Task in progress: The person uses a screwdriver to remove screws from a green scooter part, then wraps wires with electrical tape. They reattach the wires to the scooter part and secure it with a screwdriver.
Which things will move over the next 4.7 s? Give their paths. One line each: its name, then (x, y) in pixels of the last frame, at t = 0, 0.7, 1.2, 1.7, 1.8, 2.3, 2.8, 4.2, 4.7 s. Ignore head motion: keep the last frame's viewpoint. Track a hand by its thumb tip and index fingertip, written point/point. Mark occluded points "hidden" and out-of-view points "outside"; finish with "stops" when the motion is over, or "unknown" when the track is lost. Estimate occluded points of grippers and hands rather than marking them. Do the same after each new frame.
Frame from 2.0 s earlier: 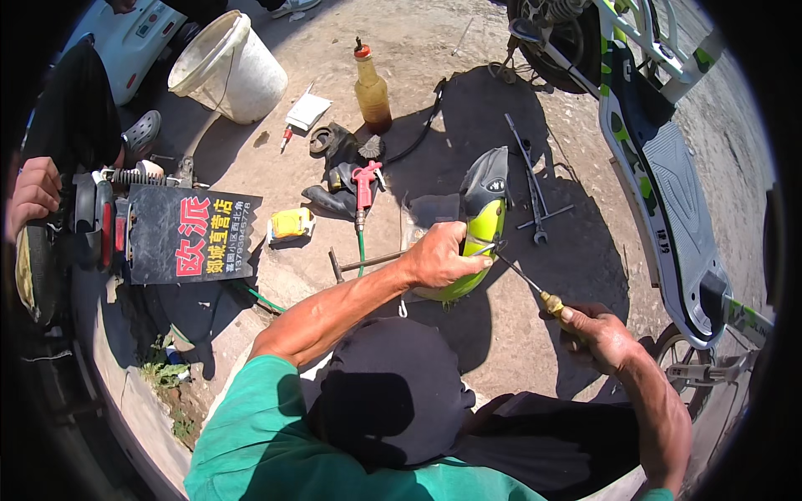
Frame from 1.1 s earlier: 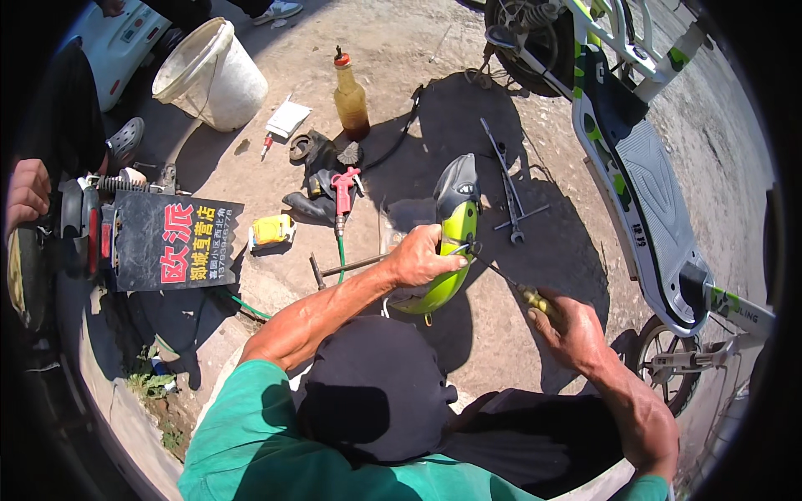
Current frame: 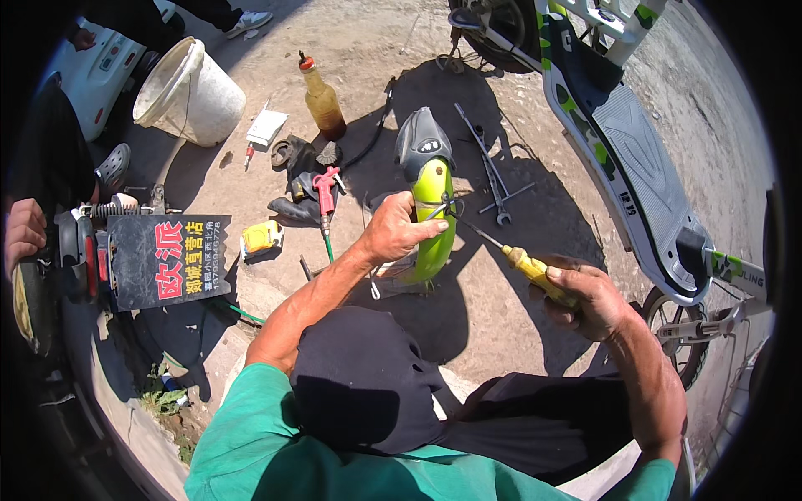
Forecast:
lime green scooter fender with grey flap: (432, 200) (429, 213) (435, 239) (426, 209) (428, 216) (424, 207) (425, 214) (412, 219) (409, 213)
yellow-handled screwdriver: (516, 257) (508, 267) (511, 279) (510, 268) (510, 270) (512, 266) (510, 256) (506, 260) (504, 250)
U-shaped metal wire fender bracket: (434, 212) (430, 224) (433, 252) (427, 222) (430, 228) (426, 225) (426, 222) (409, 220) (408, 212)
left hand: (441, 228)/(445, 216) (436, 241)/(441, 226) (437, 263)/(448, 250) (433, 238)/(437, 225) (440, 243)/(442, 231) (434, 239)/(437, 229) (434, 233)/(439, 222) (409, 233)/(410, 219) (408, 224)/(410, 210)
right hand: (551, 267)/(529, 266) (523, 283)/(520, 268) (520, 300)/(524, 268) (523, 290)/(514, 282) (524, 297)/(521, 267) (539, 264)/(520, 286) (536, 263)/(529, 259) (524, 257)/(508, 279) (528, 246)/(509, 263)

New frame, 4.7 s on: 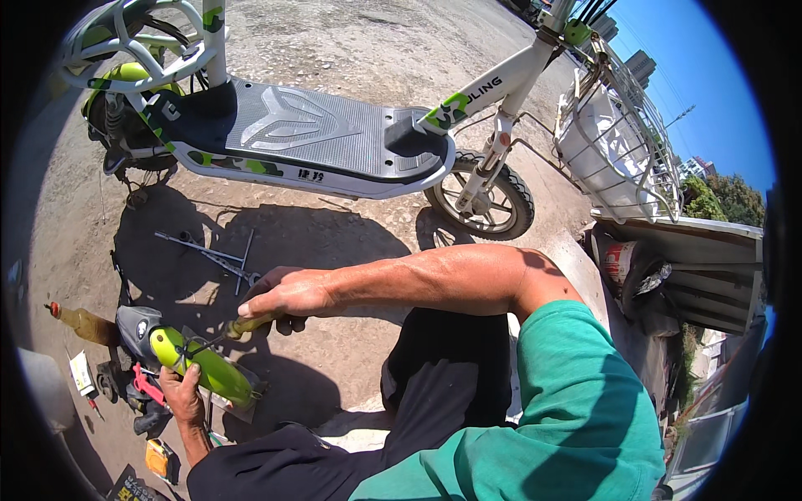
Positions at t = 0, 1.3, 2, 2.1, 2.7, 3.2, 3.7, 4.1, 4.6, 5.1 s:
lime green scooter fender with grey flap: (186, 357) (194, 355) (202, 353) (206, 354) (202, 358) (206, 358) (201, 371) (207, 371) (217, 378) (232, 371)
yellow-handled screwdriver: (236, 328) (226, 331) (224, 332) (218, 333) (215, 340) (219, 336) (198, 352) (214, 337) (281, 344) (287, 424)
U-shaped metal wire fender bracket: (184, 357) (193, 356) (203, 355) (205, 356) (202, 359) (204, 358) (199, 370) (197, 370) (200, 375) (223, 372)
left hand: (192, 365)/(185, 353) (206, 361)/(201, 346) (214, 362)/(210, 344) (217, 364)/(212, 345) (213, 367)/(208, 351) (216, 366)/(211, 350) (209, 375)/(201, 360) (208, 373)/(204, 359) (210, 373)/(209, 362) (203, 363)/(218, 356)
right hand: (243, 309)/(253, 329) (255, 278)/(267, 298) (257, 304)/(259, 286) (252, 307)/(250, 285) (238, 297)/(253, 289) (249, 299)/(249, 277) (233, 315)/(223, 286) (241, 294)/(252, 293) (268, 319)/(269, 309) (224, 360)/(221, 347)

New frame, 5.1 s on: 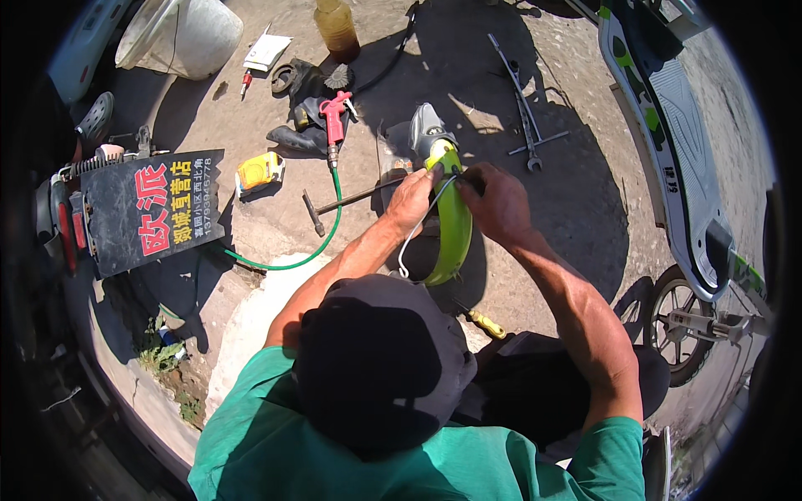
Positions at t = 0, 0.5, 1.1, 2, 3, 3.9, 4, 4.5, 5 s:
lime green scooter fender with grey flap: (451, 200) (446, 196) (442, 194) (456, 195) (455, 197) (476, 199) (462, 188) (456, 180) (452, 179)
U-shaped metal wire fender bracket: (439, 190) (433, 188) (426, 185) (427, 173) (427, 180) (444, 184) (428, 177) (432, 156) (429, 160)
left hand: (434, 164)/(451, 175) (429, 163)/(444, 166) (423, 155)/(439, 162) (424, 177)/(417, 188) (438, 176)/(434, 198) (404, 190)/(403, 184) (390, 210)/(390, 203) (425, 179)/(420, 166) (326, 118)/(320, 115)
right hand: (461, 188)/(469, 176) (476, 175)/(471, 177) (431, 228)/(446, 206) (453, 227)/(474, 192) (451, 235)/(479, 205) (470, 214)/(495, 193) (460, 197)/(479, 183) (452, 195)/(460, 190) (452, 198)/(455, 196)

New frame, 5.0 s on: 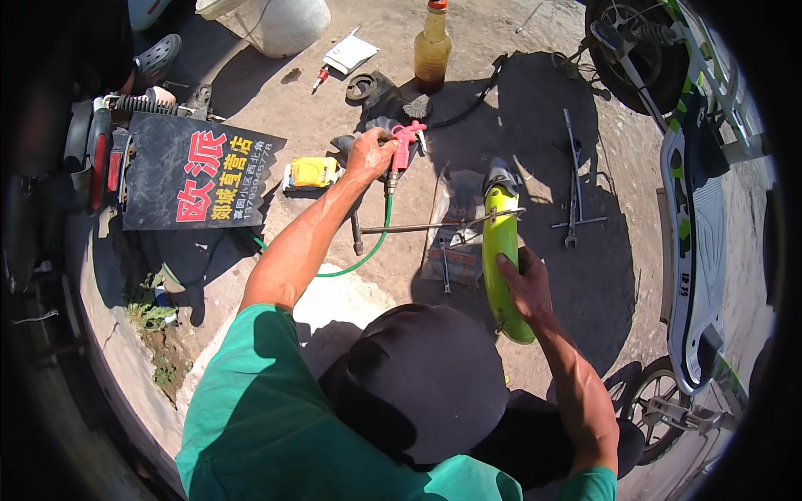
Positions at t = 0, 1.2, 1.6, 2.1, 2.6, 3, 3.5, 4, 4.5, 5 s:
lime green scooter fender with grey flap: (501, 240) (530, 234) (536, 245) (525, 256) (526, 260) (520, 264) (524, 262) (538, 247) (539, 246) (560, 255)
yellow and black handled screwdriver: hidden (472, 236) (481, 250) (485, 249) (476, 226) (481, 246) (476, 217) (458, 254) (489, 290) (489, 290)
U-shaped metal wire fender bracket: (486, 217) (497, 196) (513, 202) (519, 207) (518, 217) (519, 217) (521, 217) (518, 200) (510, 202) (529, 213)
left hand: (395, 143)/(388, 137) (463, 257)/(467, 223) (465, 272)/(478, 241) (476, 268)/(488, 239) (454, 237)/(472, 217) (466, 264)/(482, 235) (449, 222)/(469, 206) (440, 273)/(454, 244) (484, 208)/(484, 191) (504, 232)/(507, 226)
right hand: (499, 258)/(498, 256) (522, 225)/(515, 224) (523, 226)/(518, 223) (516, 229)/(513, 227) (510, 244)/(511, 241) (512, 237)/(509, 234) (509, 245)/(508, 243) (537, 226)/(531, 223) (532, 231)/(520, 231) (542, 230)/(530, 228)

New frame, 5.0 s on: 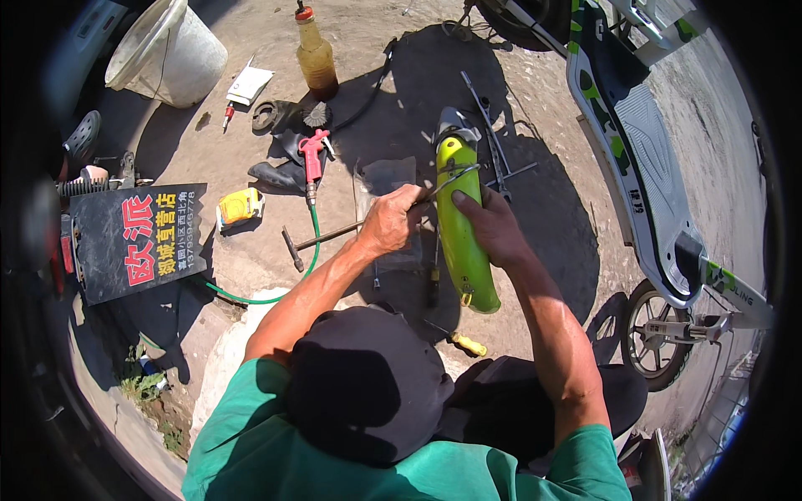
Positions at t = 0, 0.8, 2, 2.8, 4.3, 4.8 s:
lime green scooter fender with grey flap: (461, 210) (443, 237) (475, 271) stops
U-shaped metal wire fender bracket: (446, 182) (356, 155) (386, 236) (386, 236) (386, 236) hidden
black rubber inner tube piece: (286, 153) (286, 153) (271, 135) (457, 194) (516, 232) (626, 147)
left hand: (425, 208)/(426, 201) (382, 185)/(380, 186) (261, 109)/(256, 104) (429, 200)/(439, 174) (479, 156)/(477, 153) (534, 93)/(532, 214)
right hand: (456, 193)/(446, 195) (445, 257)/(450, 249) (487, 227)/(490, 232) (453, 188)/(448, 180) (518, 176)/(503, 171) (660, 251)/(648, 207)

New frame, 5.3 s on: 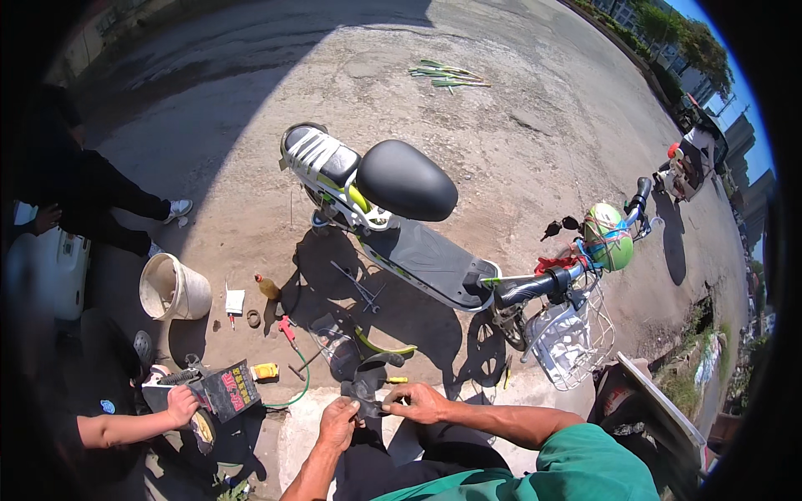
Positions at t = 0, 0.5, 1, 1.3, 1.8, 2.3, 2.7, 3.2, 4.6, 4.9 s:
black rubber inner tube piece: (365, 391) (374, 459) (388, 466) (406, 480) (430, 493) (458, 492) outside (469, 500) outside outside
left hand: (357, 403)/(354, 405) (371, 471)/(364, 468) (365, 482)/(365, 472) outside/(387, 494) outside outside outside outside outside outside
right hand: (387, 409)/(389, 403) (398, 456)/(422, 466) (382, 485)/(387, 492) (399, 496)/(399, 499) outside outside outside (479, 500)/outside outside outside

